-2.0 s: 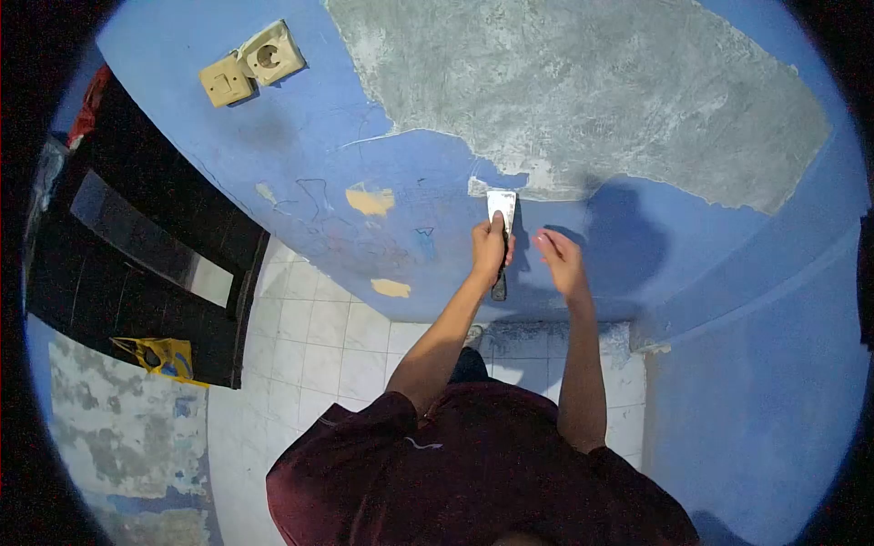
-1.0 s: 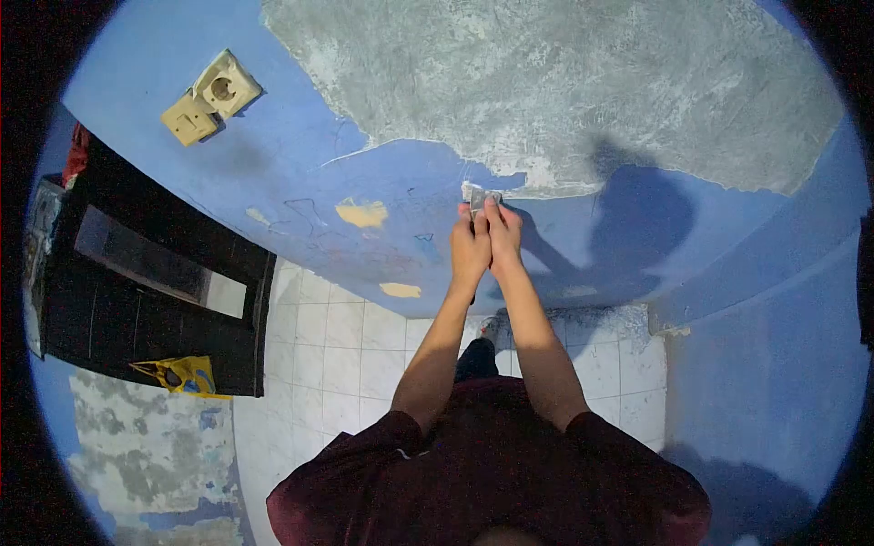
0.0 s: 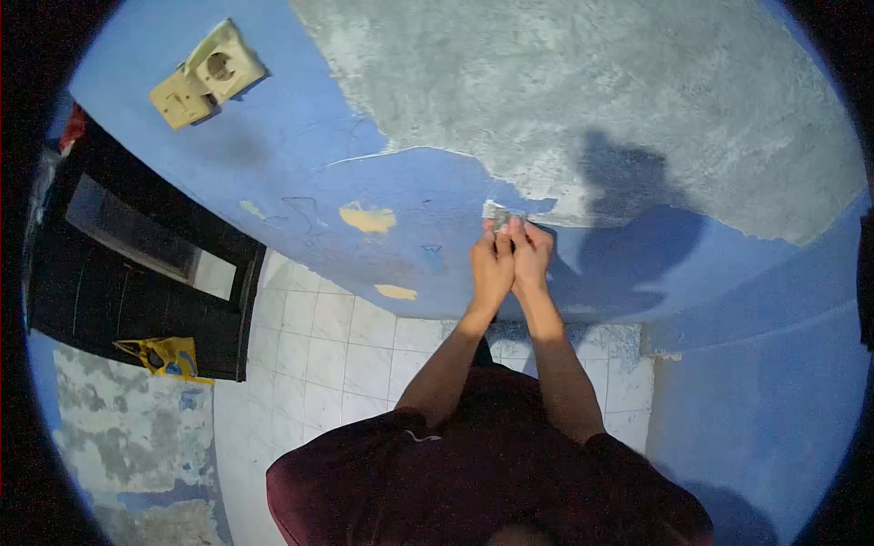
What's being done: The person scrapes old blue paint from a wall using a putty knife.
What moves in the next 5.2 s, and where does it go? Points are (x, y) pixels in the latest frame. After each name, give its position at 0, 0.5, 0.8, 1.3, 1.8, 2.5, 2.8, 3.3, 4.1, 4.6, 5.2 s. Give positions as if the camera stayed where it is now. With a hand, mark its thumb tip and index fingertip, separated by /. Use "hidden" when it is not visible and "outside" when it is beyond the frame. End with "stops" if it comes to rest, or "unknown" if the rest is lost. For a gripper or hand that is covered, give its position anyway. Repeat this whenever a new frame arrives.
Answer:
putty knife with black handle: (504, 248) (538, 266) (549, 263) (531, 273) (532, 267) (486, 248) (481, 253) (485, 241) (485, 244) (513, 261) (497, 266)
left hand: (504, 228)/(508, 236) (523, 234)/(535, 252) (520, 224)/(538, 243) (516, 234)/(527, 254) (515, 226)/(528, 245) (486, 225)/(485, 238) (485, 224)/(479, 231) (486, 220)/(483, 232) (489, 220)/(489, 236) (501, 221)/(512, 246) (501, 231)/(505, 254)
right hand: (513, 218)/(501, 230) (556, 252)/(559, 274) (615, 276)/(609, 291) (575, 279)/(571, 277) (548, 263)/(540, 266) (495, 229)/(480, 229) (496, 217)/(475, 215) (497, 211)/(479, 221) (498, 213)/(486, 229) (596, 276)/(598, 281) (549, 263)/(546, 253)

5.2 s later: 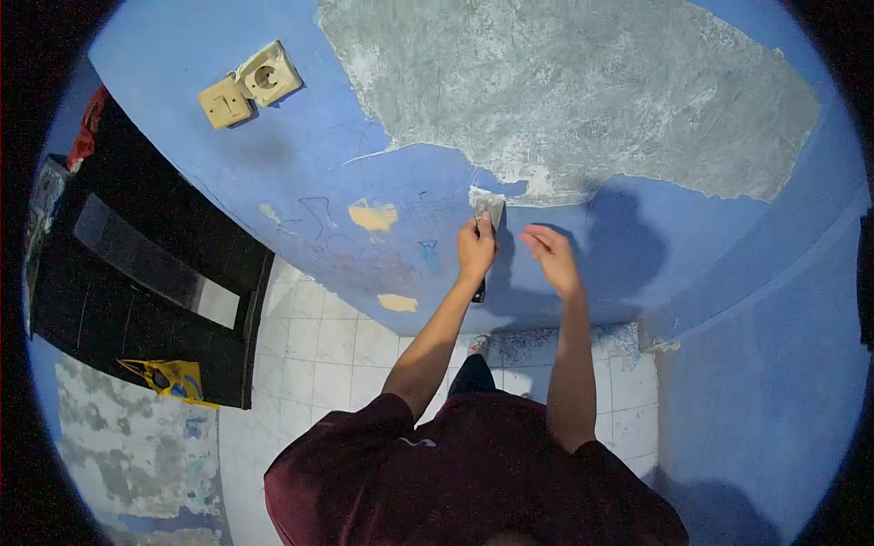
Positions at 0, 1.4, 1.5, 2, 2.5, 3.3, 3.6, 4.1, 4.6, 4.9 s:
putty knife with black handle: (485, 243) (454, 225) (464, 219) (468, 220) (495, 232) (493, 234) (476, 242) (456, 230) (462, 223) (462, 222)
left hand: (485, 213)/(491, 234) (469, 201)/(464, 212) (472, 203)/(468, 214) (472, 201)/(472, 213) (486, 201)/(496, 222) (484, 198)/(496, 225) (478, 212)/(480, 231) (465, 210)/(468, 208) (474, 211)/(474, 209) (464, 207)/(464, 207)
right hand: (528, 234)/(526, 229) (480, 195)/(464, 202) (482, 194)/(466, 203) (481, 193)/(467, 203) (541, 229)/(549, 245) (520, 248)/(527, 258) (499, 222)/(490, 225) (480, 196)/(458, 196) stops

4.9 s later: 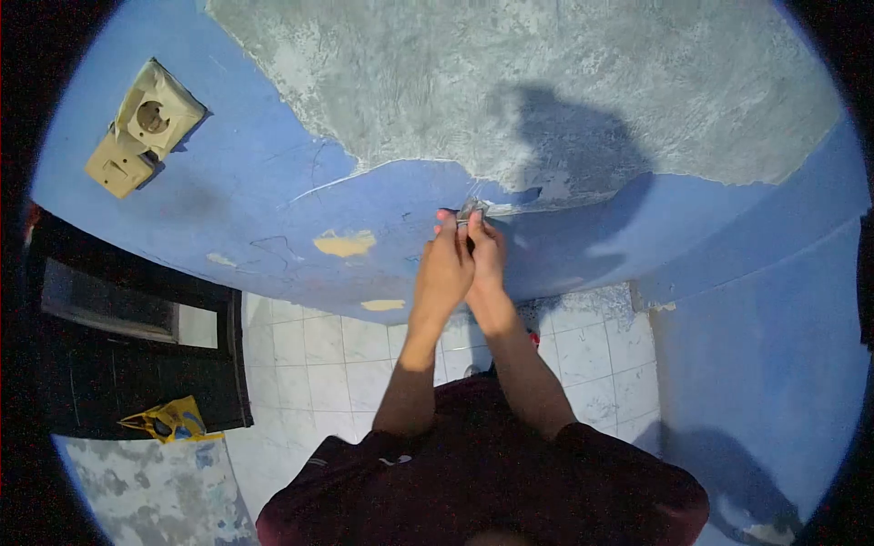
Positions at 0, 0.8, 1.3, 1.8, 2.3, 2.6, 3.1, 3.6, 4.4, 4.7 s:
putty knife with black handle: (463, 248) (486, 273) (503, 256) (511, 251) (520, 244) (520, 244) (499, 274) (466, 272) (463, 261) (462, 252)
left hand: (464, 231)/(462, 227) (480, 238)/(491, 249) (493, 225)/(503, 242) (495, 222)/(509, 239) (497, 215)/(518, 235) (492, 215)/(518, 233) (501, 241)/(507, 258) (468, 276)/(475, 264) (464, 278)/(467, 250) (454, 280)/(453, 251)
right hand: (478, 211)/(453, 221) (504, 233)/(492, 240) (593, 256)/(573, 260) (564, 242)/(546, 250) (588, 257)/(570, 264) (599, 260)/(581, 267) (531, 247)/(520, 241) (480, 222)/(469, 227) (480, 210)/(465, 229) (479, 209)/(467, 229)

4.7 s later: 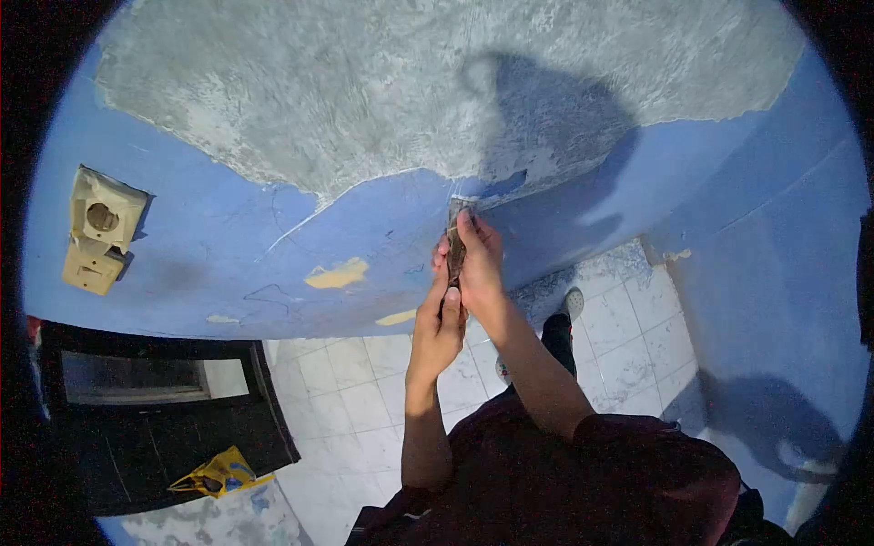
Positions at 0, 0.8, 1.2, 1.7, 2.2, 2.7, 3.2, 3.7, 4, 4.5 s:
putty knife with black handle: (456, 259) (457, 257) (454, 261) (447, 254) (458, 259) (455, 266) (461, 253) (477, 223) (486, 223) (467, 255)
left hand: (455, 291)/(447, 259) (457, 284)/(448, 256) (454, 283)/(453, 258) (445, 277)/(450, 252) (450, 291)/(453, 260) (452, 302)/(448, 271) (457, 287)/(454, 260) (469, 263)/(463, 234) (477, 266)/(470, 234) (461, 287)/(459, 257)
right hand: (463, 210)/(455, 233) (462, 205)/(455, 232) (463, 206)/(455, 229) (464, 205)/(451, 227) (469, 208)/(456, 230) (463, 215)/(452, 239) (466, 205)/(458, 231) (498, 173)/(477, 203) (506, 169)/(483, 196) (472, 202)/(463, 228)

